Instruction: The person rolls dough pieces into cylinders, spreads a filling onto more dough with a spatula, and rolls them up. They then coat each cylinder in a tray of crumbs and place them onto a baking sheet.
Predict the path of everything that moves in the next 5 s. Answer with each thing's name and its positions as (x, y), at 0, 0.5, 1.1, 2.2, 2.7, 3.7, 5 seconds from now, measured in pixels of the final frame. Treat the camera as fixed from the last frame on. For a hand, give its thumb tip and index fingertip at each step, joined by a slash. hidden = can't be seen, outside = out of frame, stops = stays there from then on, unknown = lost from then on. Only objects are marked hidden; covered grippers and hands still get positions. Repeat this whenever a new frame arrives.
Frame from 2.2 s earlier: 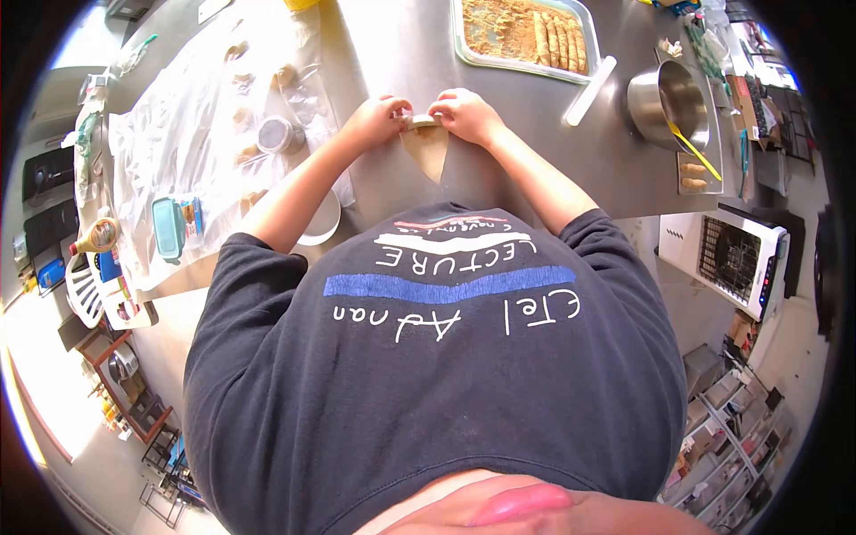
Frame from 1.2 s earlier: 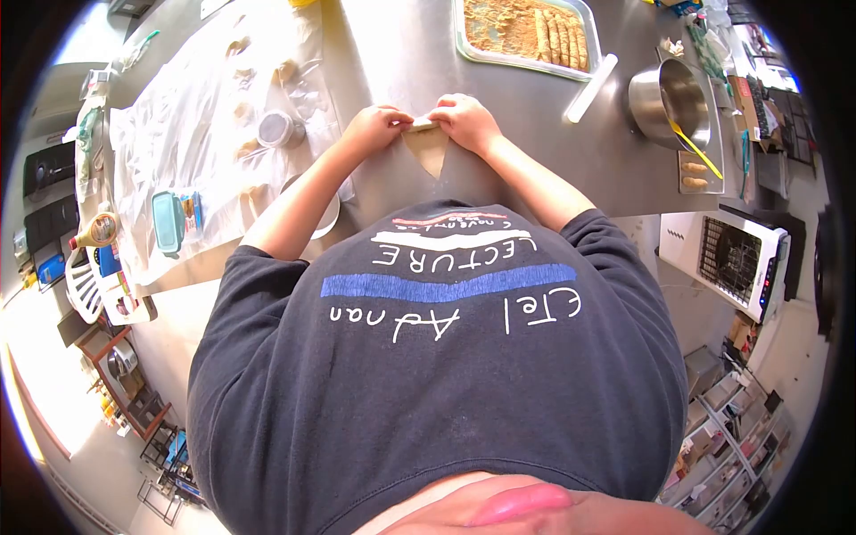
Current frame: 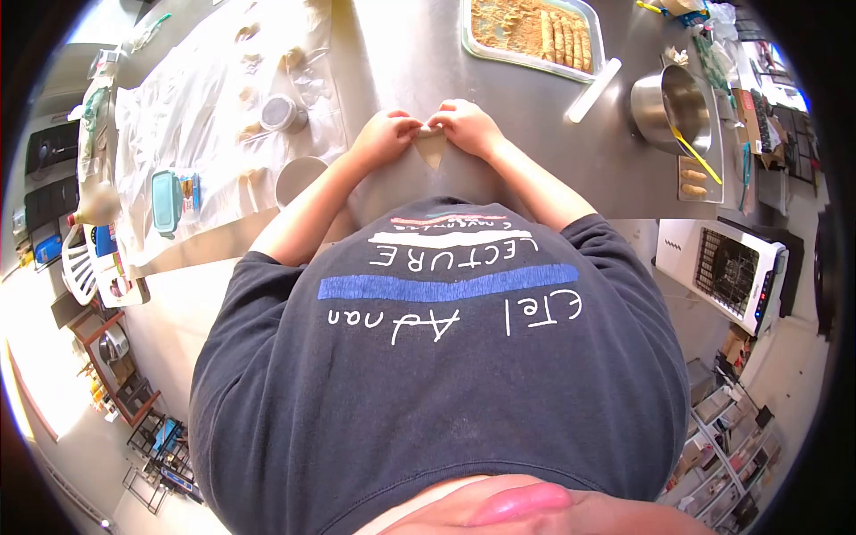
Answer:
hand-rolled filled dough piece: (429, 139) (429, 143) (426, 138) (430, 153) (429, 160) (442, 172) (608, 142)
left hand: (413, 132)/(420, 122) (411, 140)/(416, 126) (410, 132)/(413, 125) (413, 159)/(418, 151) (417, 168)/(422, 153) (429, 178)/(431, 156) (611, 128)/(630, 142)
right hand: (441, 127)/(431, 124) (450, 134)/(440, 128) (440, 125)/(431, 120) (451, 158)/(442, 151) (457, 161)/(445, 153) (462, 173)/(456, 164) (638, 139)/(646, 114)

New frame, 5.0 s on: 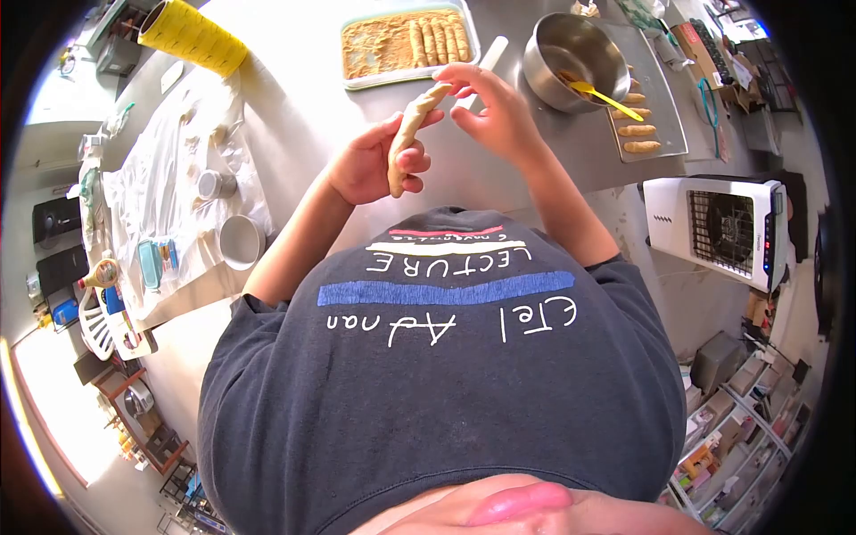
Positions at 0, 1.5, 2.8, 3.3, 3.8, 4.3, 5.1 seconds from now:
hand-rolled filled dough piece: (407, 128) (472, 98) (389, 40) (402, 44) (399, 44) (381, 48) (362, 54)
left hand: (396, 114)/(443, 115) (458, 95)/(463, 87) (394, 41)/(388, 38) (398, 39)/(395, 34) (406, 51)/(402, 31) (397, 53)/(389, 28) (366, 62)/(357, 38)
right hand: (455, 108)/(439, 78) (503, 119)/(504, 121) (514, 136)/(503, 117) stops

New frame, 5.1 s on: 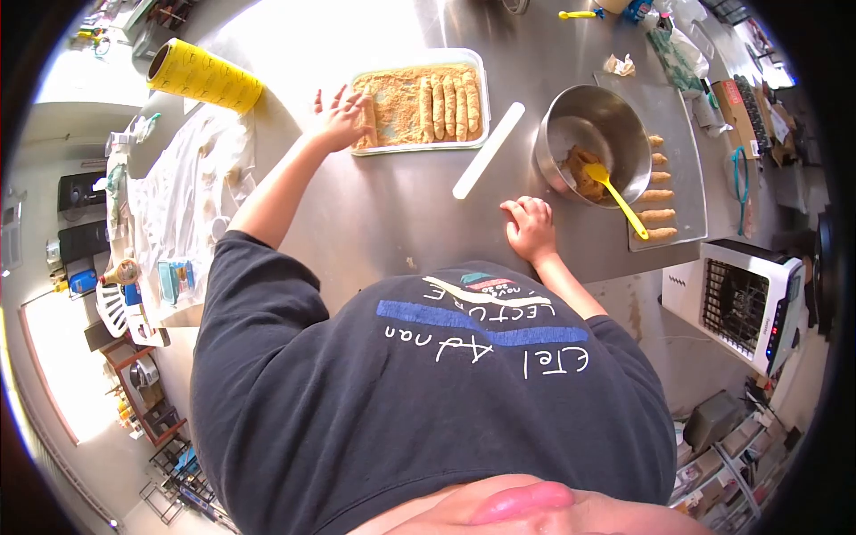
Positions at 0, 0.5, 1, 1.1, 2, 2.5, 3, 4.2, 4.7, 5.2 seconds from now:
hand-rolled filled dough piece: (366, 118) (363, 114) (383, 112) (394, 115) (402, 110) (409, 111) (392, 110) (370, 107) (384, 112) (367, 110)
left hand: (370, 129)/(363, 99) (369, 116)/(364, 96) (371, 116)/(374, 101) (380, 113)/(380, 99) (400, 112)/(397, 101) (408, 117)/(406, 102) (395, 104)/(394, 94) (376, 114)/(369, 93) (380, 106)/(376, 87) (377, 94)/(369, 78)

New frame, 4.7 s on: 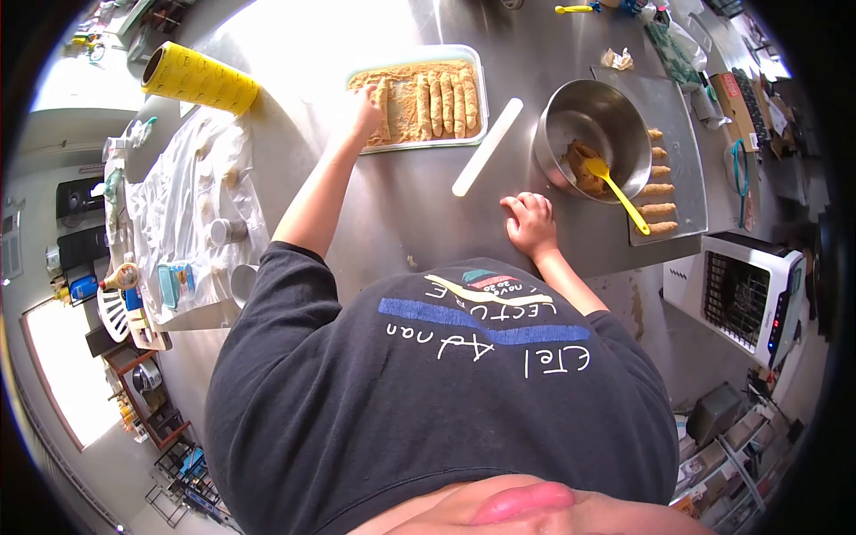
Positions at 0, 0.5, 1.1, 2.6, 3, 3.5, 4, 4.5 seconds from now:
hand-rolled filled dough piece: (381, 110) (364, 109) (365, 125) (522, 211) (541, 219) (547, 217) (557, 215) (550, 222)
left hand: (377, 104)/(372, 85) (374, 92)/(365, 76) (391, 123)/(359, 96) (518, 207)/(504, 191) (537, 212)/(525, 204) (549, 213)/(542, 208) (563, 223)/(556, 197) (549, 216)/(548, 205)

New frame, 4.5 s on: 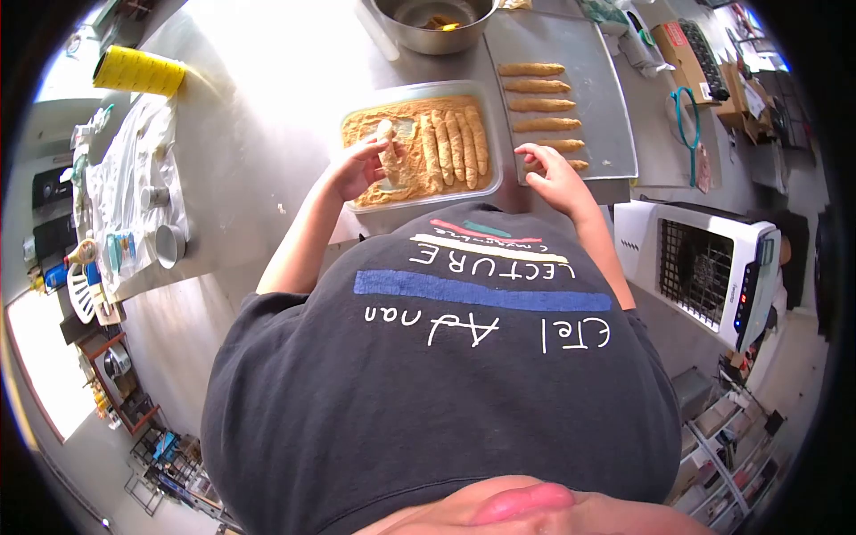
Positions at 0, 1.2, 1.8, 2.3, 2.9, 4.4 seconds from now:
hand-rolled filled dough piece: (389, 152) (514, 52) (536, 50) (527, 53) stops
left hand: (385, 146)/(392, 138) (534, 41)/(530, 47) (534, 48)/(524, 36) (524, 58)/(525, 49) (430, 144)/(420, 141) (420, 145)/(422, 131)
right hand: (534, 179)/(520, 154) (622, 146)/(611, 124) (575, 66)/(565, 53) (548, 56)/(537, 48) (593, 81)/(586, 60) (589, 121)/(579, 98)

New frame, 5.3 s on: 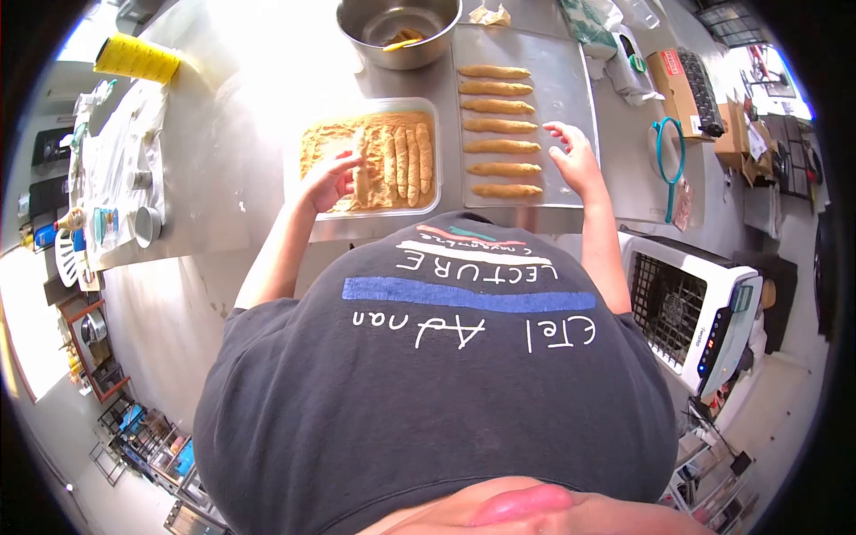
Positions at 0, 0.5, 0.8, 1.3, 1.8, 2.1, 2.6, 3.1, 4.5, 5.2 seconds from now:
crumb-coated dough cylinder: (360, 167) (370, 166) (471, 86) (497, 52) (498, 52) (496, 55) stops
crumb-coated dough cylinder: (389, 165) (389, 165) (389, 165) (389, 165) (389, 165) (389, 165) (389, 165) (392, 166) (371, 156) (362, 162)
left hand: (358, 159)/(364, 153) (366, 156)/(372, 150) (474, 75)/(481, 76) (516, 57)/(507, 54) (484, 62)/(486, 52) (482, 56)/(487, 52) (382, 160)/(372, 153) (399, 165)/(384, 163) (369, 153)/(377, 138) (361, 163)/(371, 149)
right hand: (552, 150)/(548, 129) (577, 152)/(574, 131) (578, 143)/(573, 122) (576, 124)/(571, 105) (517, 60)/(503, 45) (517, 63)/(504, 50) (555, 89)/(550, 64) (565, 139)/(562, 114) (535, 150)/(531, 125) (554, 153)/(551, 129)

